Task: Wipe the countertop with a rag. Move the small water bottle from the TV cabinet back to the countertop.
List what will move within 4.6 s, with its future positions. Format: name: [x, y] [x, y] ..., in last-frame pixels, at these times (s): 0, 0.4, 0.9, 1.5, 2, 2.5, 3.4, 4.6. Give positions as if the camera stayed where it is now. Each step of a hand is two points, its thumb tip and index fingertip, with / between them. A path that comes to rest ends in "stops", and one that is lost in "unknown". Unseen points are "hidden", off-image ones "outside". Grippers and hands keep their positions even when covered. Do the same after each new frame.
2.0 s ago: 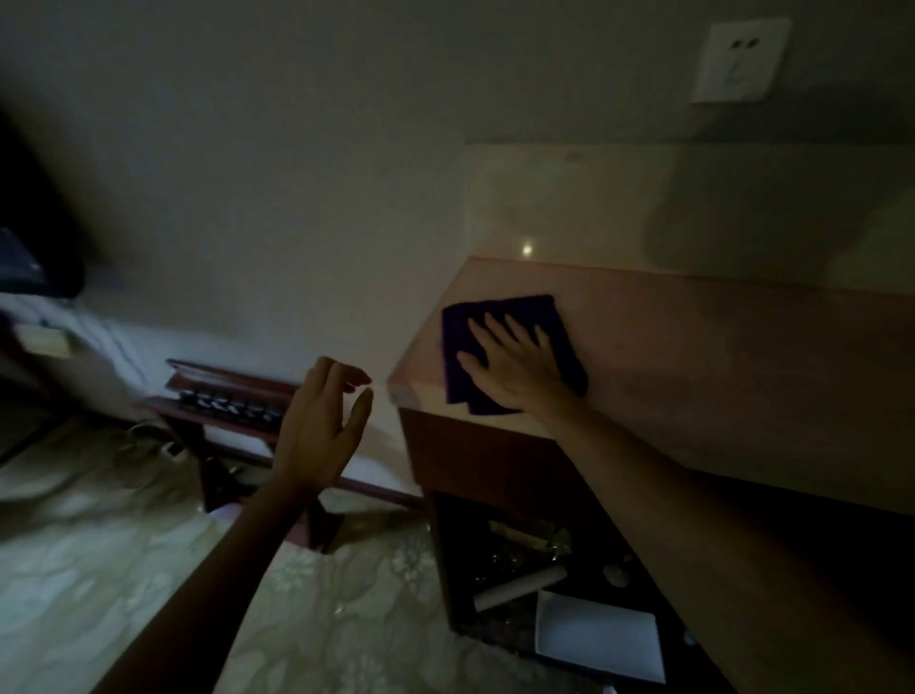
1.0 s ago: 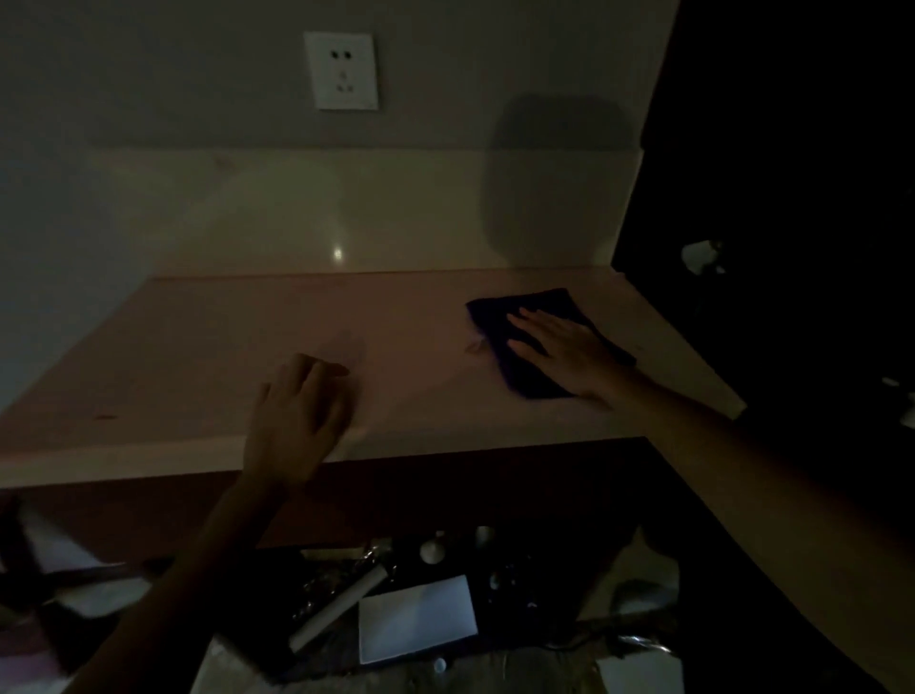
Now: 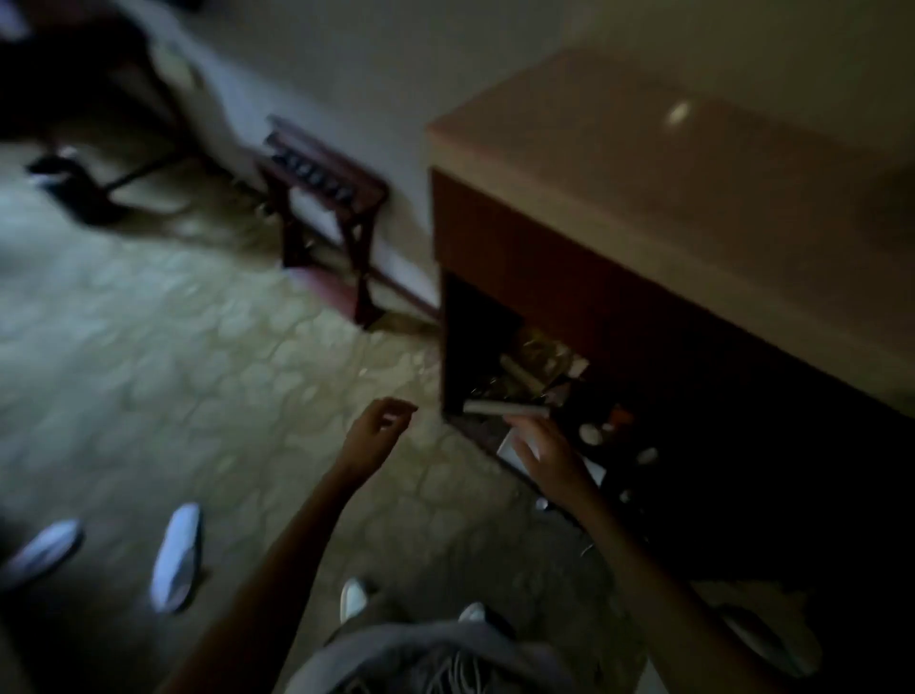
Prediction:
left hand: [410, 415]/[415, 414] [225, 644]/[240, 644] [112, 544]/[126, 544] [7, 391]/[14, 389] outside outside outside outside
right hand: [516, 435]/[508, 422] [421, 549]/[428, 558] [312, 434]/[319, 446] [169, 290]/[177, 300] [87, 212]/[88, 218] [16, 173]/[22, 180] outside outside

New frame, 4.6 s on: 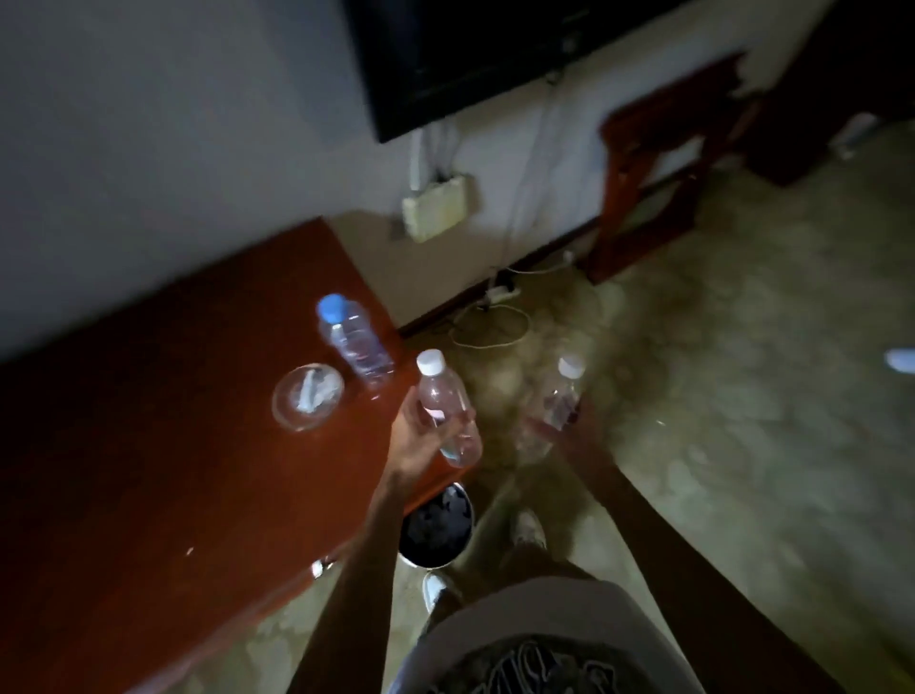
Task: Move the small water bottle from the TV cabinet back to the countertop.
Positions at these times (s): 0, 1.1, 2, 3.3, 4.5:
small white-capped water bottle: [448, 409] [877, 220] outside outside outside
small white-capped water bottle: [552, 409] outside outside outside outside
left hand: [469, 425]/[441, 396] [912, 216]/[893, 207] outside outside outside
right hand: [524, 425]/[550, 403] outside outside outside outside

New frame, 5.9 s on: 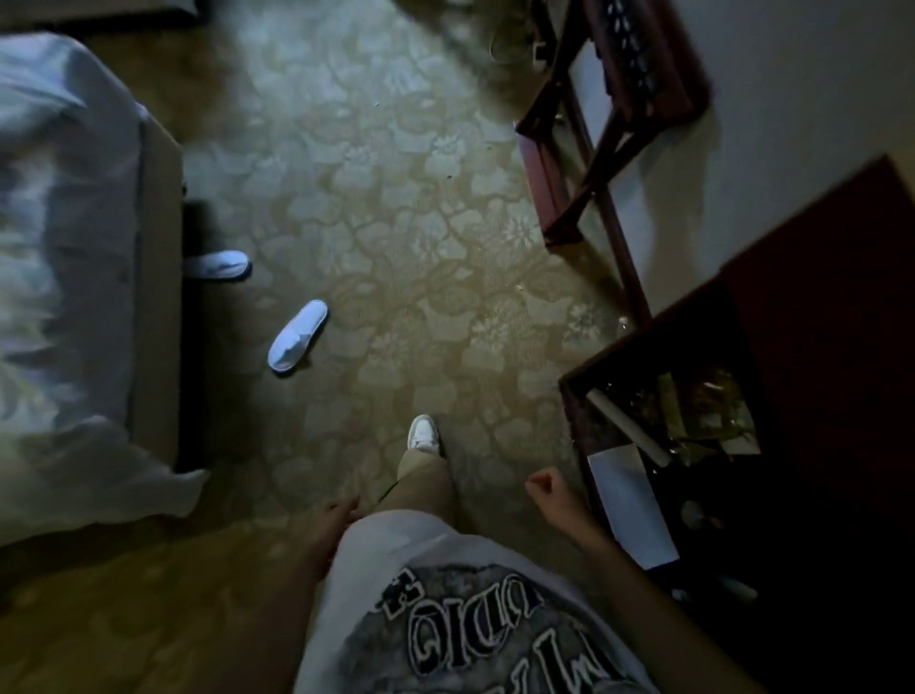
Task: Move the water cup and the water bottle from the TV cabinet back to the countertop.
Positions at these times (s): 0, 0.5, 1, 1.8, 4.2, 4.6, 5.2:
left hand: [358, 499]/[358, 517] [342, 201]/[345, 210] [302, 149]/[301, 138] outside unknown
right hand: [525, 487]/[530, 486] [529, 313]/[533, 319] [426, 31]/[427, 39] outside outside outside outside

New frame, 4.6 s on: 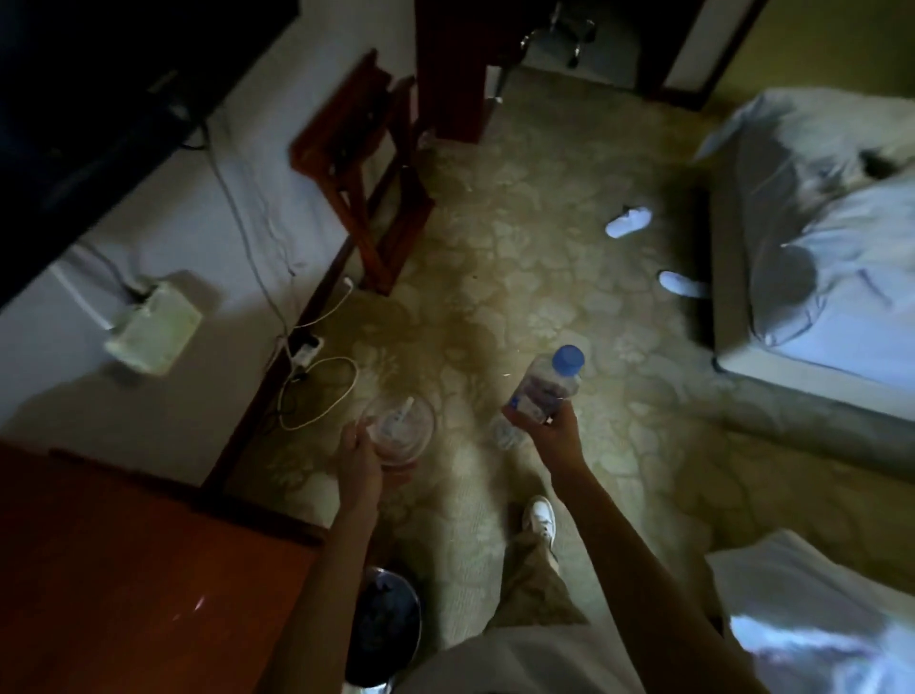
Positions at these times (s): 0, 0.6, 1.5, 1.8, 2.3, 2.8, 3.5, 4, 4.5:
blue-capped water bottle: [538, 396] [683, 229] [670, 35] outside outside outside outside outside outside
clear glass cup: [396, 431] [563, 258] [589, 85] [585, 23] outside outside outside outside outside
left hand: [369, 422]/[378, 417] [571, 221]/[577, 226] [600, 20]/[599, 33] outside outside outside outside outside outside
right hand: [507, 419]/[524, 400] [654, 240]/[670, 235] [653, 41]/[667, 41] outside outside outside outside outside outside

